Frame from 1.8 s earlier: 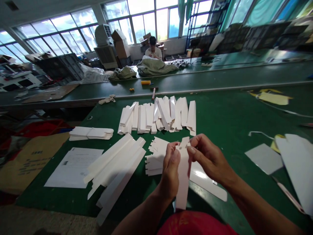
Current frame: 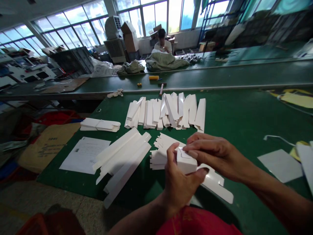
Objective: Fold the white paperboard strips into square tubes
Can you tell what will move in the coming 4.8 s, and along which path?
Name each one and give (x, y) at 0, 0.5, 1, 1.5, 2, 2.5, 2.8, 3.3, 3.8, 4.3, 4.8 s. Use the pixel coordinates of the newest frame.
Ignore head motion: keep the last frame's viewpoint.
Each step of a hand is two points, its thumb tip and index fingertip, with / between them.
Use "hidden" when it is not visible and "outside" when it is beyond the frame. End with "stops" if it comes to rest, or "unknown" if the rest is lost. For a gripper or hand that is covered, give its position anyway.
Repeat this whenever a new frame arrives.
white paperboard tube: (187, 168) (197, 174) (196, 174) (137, 167) (132, 178) stops
white paperboard tube: hidden hidden hidden (184, 152) (187, 153) (178, 156) (181, 153) (180, 146) (177, 145) (187, 160) (182, 163)
left hand: (205, 169)/(180, 144) (201, 177)/(181, 147) (196, 173)/(182, 148) (159, 140)/(145, 127) (160, 157)/(149, 143) (185, 142)/(171, 134) (189, 137)/(177, 133) (194, 145)/(173, 125) (191, 143)/(181, 144) (186, 153)/(189, 138) (181, 136)/(178, 144)
right hand: (190, 151)/(185, 158) (203, 169)/(197, 166) (199, 166)/(204, 165) (182, 169)/(183, 152) (190, 166)/(190, 151) (173, 169)/(175, 156) (175, 161)/(177, 155) (173, 166)/(177, 152) (174, 172)/(176, 157) (187, 185)/(181, 179) (176, 183)/(175, 170)

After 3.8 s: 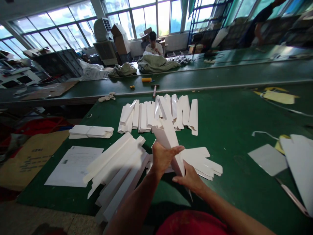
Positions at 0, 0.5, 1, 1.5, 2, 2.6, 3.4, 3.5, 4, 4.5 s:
white paperboard tube: (173, 149) (184, 165) (179, 168) (188, 185) (190, 186) (184, 188) (192, 179) (194, 180) (192, 177) (195, 179)
left hand: (187, 147)/(177, 148) (181, 160)/(184, 141) (176, 142)/(173, 149) (180, 159)/(184, 160) (181, 158)/(175, 141) (182, 159)/(183, 151) (218, 183)/(177, 143) (222, 189)/(177, 144) (217, 189)/(174, 148) (209, 179)/(178, 151)
right hand: (172, 177)/(172, 161) (185, 190)/(178, 184) (174, 190)/(172, 175) (192, 158)/(185, 157) (190, 158)/(187, 157) (184, 159)/(187, 161) (193, 167)/(184, 163) (195, 170)/(189, 163) (197, 170)/(186, 164) (197, 169)/(199, 169)

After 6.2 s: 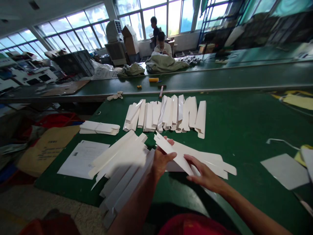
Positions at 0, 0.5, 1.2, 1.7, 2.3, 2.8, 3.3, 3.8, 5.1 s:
white paperboard tube: (178, 157) (178, 151) (182, 164) (197, 173) (202, 180) (203, 183) (202, 183) (202, 185) (213, 182)
left hand: (177, 153)/(170, 140) (184, 144)/(179, 144) (189, 145)/(171, 137) (195, 157)/(187, 142) (190, 145)/(193, 142) (189, 147)/(188, 139) (191, 147)/(190, 139) (185, 147)/(189, 146) (209, 177)/(187, 152)
right hand: (187, 177)/(183, 157) (173, 168)/(178, 158) (195, 154)/(192, 140) (197, 151)/(199, 137) (202, 148)/(199, 142) (205, 151)/(202, 151) (203, 153)/(199, 157) (199, 151)/(195, 155) (211, 173)/(214, 174)

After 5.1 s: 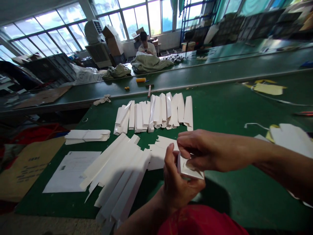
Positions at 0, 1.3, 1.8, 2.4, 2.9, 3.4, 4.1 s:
white paperboard tube: (190, 170) (190, 175) (142, 173) (135, 179) stops
white paperboard tube: hidden hidden (186, 148) (188, 145) (175, 154) (170, 147) (181, 148)
left hand: (194, 166)/(172, 146) (190, 179)/(173, 152) (165, 151)/(148, 133) (155, 157)/(141, 146) (177, 148)/(168, 137) (170, 137)/(166, 136) (188, 146)/(175, 140)
right hand: (193, 162)/(195, 162) (195, 173)/(193, 162) (175, 149)/(177, 136) (190, 151)/(191, 140) (173, 166)/(171, 155) (173, 165)/(172, 150) (179, 150)/(180, 133)

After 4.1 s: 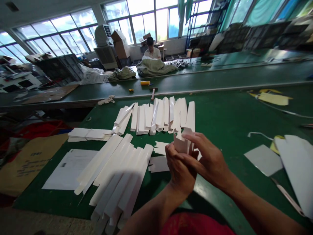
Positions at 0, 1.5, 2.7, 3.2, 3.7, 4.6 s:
white paperboard tube: (184, 153) (175, 174) (181, 176) (182, 173) (182, 172) (141, 182)
white paperboard tube: hidden (162, 147) (162, 147) (162, 147) (162, 147) (202, 154)
left hand: (191, 152)/(178, 144) (168, 147)/(172, 143) (188, 177)/(169, 152) (187, 176)/(165, 152) (186, 175)/(165, 150) (151, 175)/(148, 155)
right hand: (182, 155)/(184, 138) (180, 148)/(178, 152) (180, 172)/(178, 165) (185, 170)/(178, 164) (183, 167)/(179, 164) (190, 154)/(192, 145)

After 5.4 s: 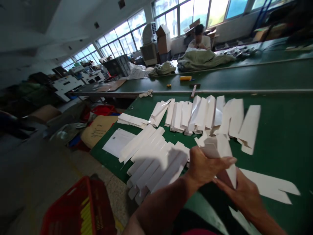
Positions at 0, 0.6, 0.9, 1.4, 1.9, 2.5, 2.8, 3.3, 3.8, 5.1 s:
white paperboard tube: (223, 163) (219, 172) (235, 183) (241, 193) (241, 191) (235, 194) (231, 193) (240, 192) (254, 190) (182, 172)
flat white paperboard strip: (262, 186) (262, 186) (262, 186) (262, 186) (262, 186) (262, 186) (262, 186) (262, 186) hidden (239, 177)
left hand: (240, 159)/(229, 158) (233, 157)/(223, 155) (242, 159)/(219, 144) (227, 156)/(226, 146) (230, 151)/(228, 149) (220, 151)/(227, 148) (226, 158)/(225, 148) (274, 205)/(217, 153) (255, 190)/(225, 151) (206, 161)/(194, 136)
right hand: (214, 176)/(222, 171) (220, 185)/(214, 169) (235, 168)/(248, 157) (258, 157)/(244, 156) (250, 157)/(239, 157) (242, 165)/(232, 166) (235, 160)/(232, 153) (242, 169)/(228, 169) (254, 184)/(248, 179) (217, 180)/(216, 161)

